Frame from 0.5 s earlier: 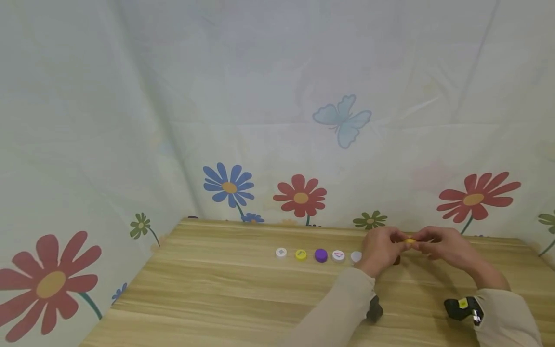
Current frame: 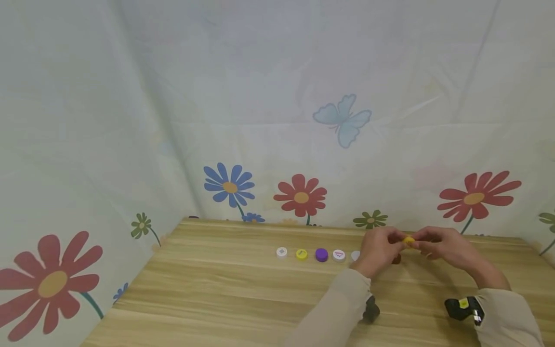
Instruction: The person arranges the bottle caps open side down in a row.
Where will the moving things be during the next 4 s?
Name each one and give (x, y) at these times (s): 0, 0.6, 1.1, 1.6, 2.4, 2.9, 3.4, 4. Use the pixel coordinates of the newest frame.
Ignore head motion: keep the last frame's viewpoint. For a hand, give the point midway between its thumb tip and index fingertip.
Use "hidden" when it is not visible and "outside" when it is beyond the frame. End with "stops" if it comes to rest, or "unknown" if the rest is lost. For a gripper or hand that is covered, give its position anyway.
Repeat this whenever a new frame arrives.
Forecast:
orange bottle cap: (408, 240) (409, 243) (410, 244) (410, 249) (410, 255) stops
left hand: (398, 240) (399, 241) (400, 243) (399, 247) (402, 254) stops
right hand: (403, 240) (404, 240) (405, 244) (405, 246) (404, 252) stops

